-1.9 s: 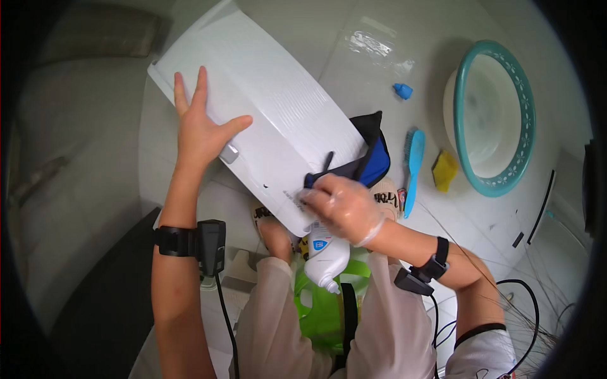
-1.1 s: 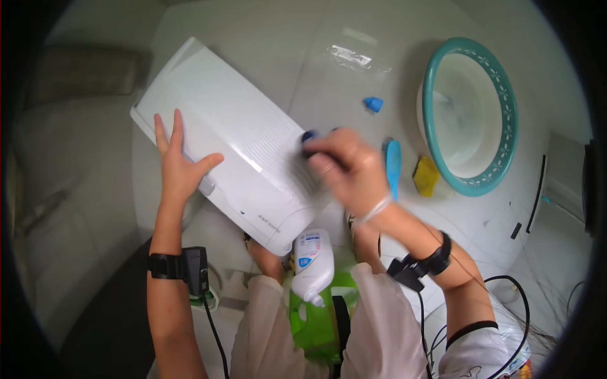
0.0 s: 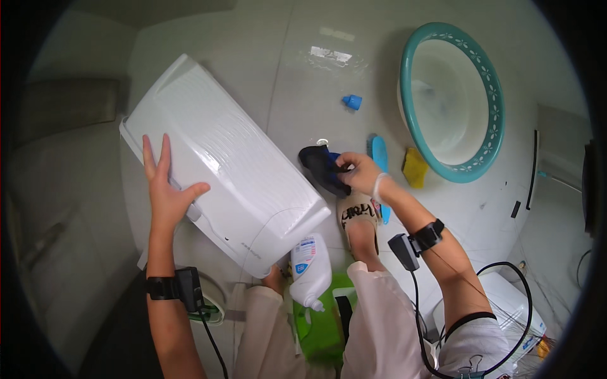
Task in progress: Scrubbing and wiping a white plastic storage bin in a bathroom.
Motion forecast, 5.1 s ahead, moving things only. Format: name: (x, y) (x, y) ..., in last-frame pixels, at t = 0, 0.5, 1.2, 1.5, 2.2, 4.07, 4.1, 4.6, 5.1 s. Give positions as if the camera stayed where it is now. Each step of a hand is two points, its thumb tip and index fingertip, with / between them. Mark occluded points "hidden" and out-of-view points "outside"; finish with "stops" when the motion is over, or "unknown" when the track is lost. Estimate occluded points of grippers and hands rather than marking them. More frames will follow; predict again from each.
white plastic storage bin: (224, 167) (220, 168) (225, 165) (229, 164) (233, 164) (227, 171) (229, 168) (236, 164) (234, 162)
blue and black cleaning cloth: (324, 169) (279, 193) (313, 184) (311, 185) (312, 182) (312, 185) (317, 189) (303, 160) (283, 124)
left hand: (208, 187)/(166, 134) (210, 189)/(167, 134) (214, 187)/(172, 131) (219, 188)/(177, 127) (215, 186)/(166, 127) (215, 187)/(162, 136) (215, 187)/(161, 136) (224, 194)/(173, 132) (229, 198)/(176, 137)
right hand: (339, 178)/(337, 166) (304, 198)/(294, 189) (320, 203)/(320, 186) (318, 209)/(319, 182) (314, 204)/(315, 178) (312, 201)/(309, 179) (317, 208)/(313, 186) (304, 179)/(301, 157) (278, 131)/(279, 112)

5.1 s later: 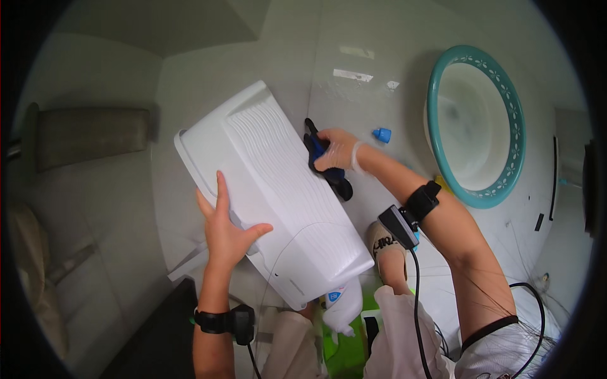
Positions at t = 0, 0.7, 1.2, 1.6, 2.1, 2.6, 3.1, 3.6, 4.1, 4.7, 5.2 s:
white plastic storage bin: (275, 195) (270, 195) (270, 202) (277, 202) (280, 207) (280, 205) (278, 206) (274, 206) (269, 202) (268, 203) (273, 206)
blue and black cleaning cloth: (320, 156) (279, 110) (280, 121) (322, 161) (364, 232) (361, 231) (335, 196) (299, 149) (263, 107) (263, 113) (312, 165)
left hand: (269, 229)/(217, 171) (268, 228)/(214, 175) (267, 232)/(214, 182) (268, 228)/(218, 180) (264, 232)/(221, 182) (267, 232)/(221, 182) (265, 231)/(218, 182) (268, 233)/(217, 185) stops
right hand: (315, 164)/(315, 144) (258, 104)/(278, 95) (262, 119)/(284, 99) (318, 177)/(325, 156) (366, 257)/(366, 237) (360, 260)/(367, 228) (335, 222)/(338, 190) (290, 162)/(300, 137) (250, 116)/(268, 104) (255, 130)/(272, 110) (307, 187)/(315, 164)

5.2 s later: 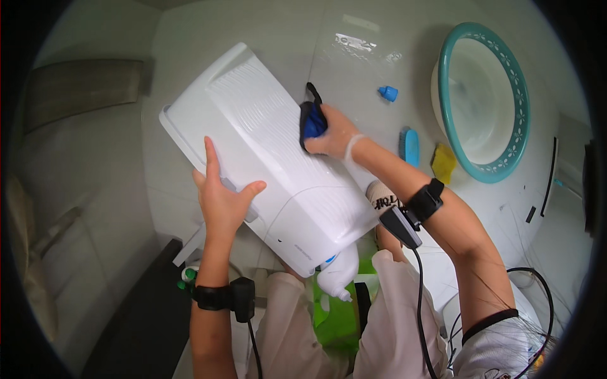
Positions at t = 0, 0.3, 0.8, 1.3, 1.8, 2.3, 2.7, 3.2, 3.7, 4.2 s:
blue and black cleaning cloth: (312, 120) (337, 160) (357, 189) (351, 180) (352, 195) (352, 200) (355, 197) (331, 151) (284, 73) (270, 63)
left hand: (259, 187)/(205, 138) (256, 189)/(208, 140) (262, 188)/(212, 136) (262, 188)/(212, 137) (259, 187)/(212, 138) (260, 186)/(213, 137) (265, 187)/(216, 136) (267, 192)/(218, 140) (269, 197)/(221, 142) (265, 195)/(216, 142)
right hand: (306, 143)/(315, 120) (331, 188)/(342, 156) (355, 225)/(365, 187) (347, 208)/(356, 172) (353, 229)/(357, 198) (355, 227)/(358, 213) (354, 225)/(363, 183) (325, 180)/(338, 133) (269, 87)/(286, 61) (254, 78)/(276, 58)

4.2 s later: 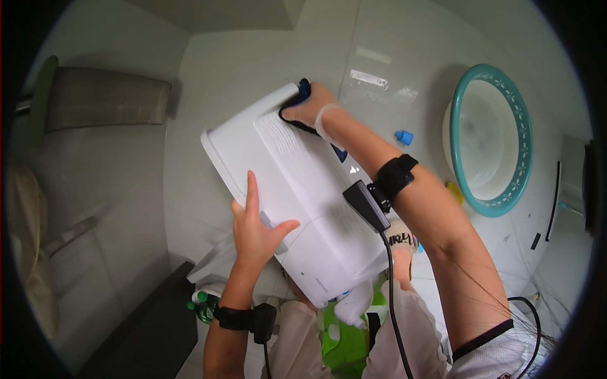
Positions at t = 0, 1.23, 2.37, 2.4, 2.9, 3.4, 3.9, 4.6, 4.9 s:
white plastic storage bin: (296, 195) (296, 196) (302, 199) (303, 198) (307, 199) (306, 199) (301, 199) stops
blue and black cleaning cloth: (300, 102) (295, 106) (364, 228) (366, 229) (371, 247) (367, 220) (366, 242) stops
left hand: (289, 227)/(246, 174) (294, 228)/(250, 174) (291, 223)/(249, 172) (291, 223)/(249, 171) (295, 224)/(261, 170) (291, 222)/(256, 170) stops
right hand: (285, 116)/(304, 97) (287, 118)/(310, 85) (359, 251)/(366, 198) (361, 254)/(368, 200) (366, 272)/(379, 216) (358, 233)/(370, 202) (368, 267)/(375, 227) (362, 263)/(374, 234) (365, 265)/(377, 209)

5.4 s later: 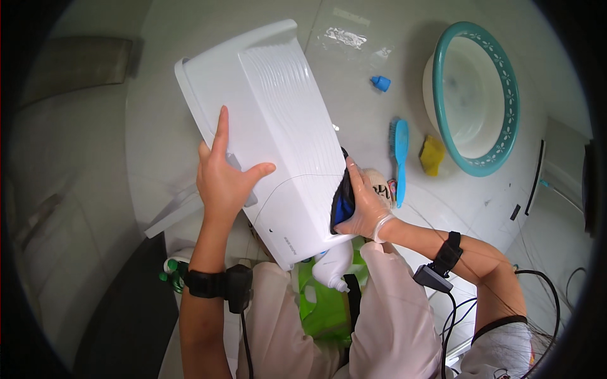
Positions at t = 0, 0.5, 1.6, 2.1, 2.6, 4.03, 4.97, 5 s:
blue and black cleaning cloth: (342, 199) (331, 178) (272, 65) (262, 61) (304, 113) (339, 194) stops
right hand: (339, 228)/(353, 157) (330, 201)/(343, 131) (252, 58)/(284, 23) (242, 62)/(275, 29) (295, 135)/(314, 78) (336, 221)/(343, 160) (344, 229)/(330, 197) (342, 229)/(331, 194)

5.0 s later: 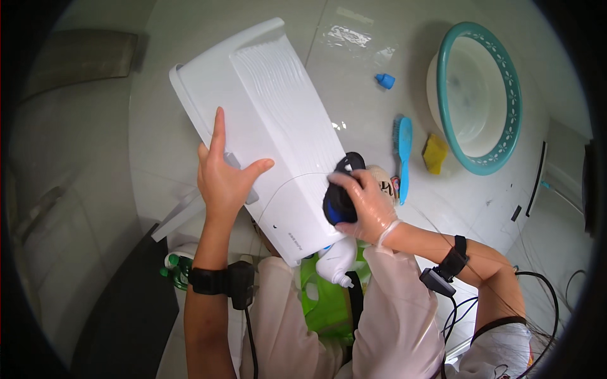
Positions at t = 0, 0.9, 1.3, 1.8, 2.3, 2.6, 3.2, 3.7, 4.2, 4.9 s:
blue and black cleaning cloth: (340, 193) (342, 191) (341, 190) (343, 197) (325, 170) (308, 126) (263, 49) (322, 75) (288, 87) (323, 177)
left hand: (264, 167)/(218, 111) (266, 165)/(220, 110) (266, 165)/(220, 109) (272, 163)/(219, 105) (268, 168)/(208, 110) (271, 169)/(209, 109) (266, 171)/(205, 113) (268, 161)/(201, 111) (241, 148)/(191, 118) (239, 147)/(188, 119)
right hand: (345, 224)/(334, 188) (340, 223)/(340, 169) (338, 221)/(339, 173) (337, 230)/(351, 159) (321, 191)/(338, 121) (300, 144)/(324, 80) (246, 57)/(293, 25) (313, 46)/(319, 47) (273, 133)/(247, 107) (349, 214)/(321, 202)

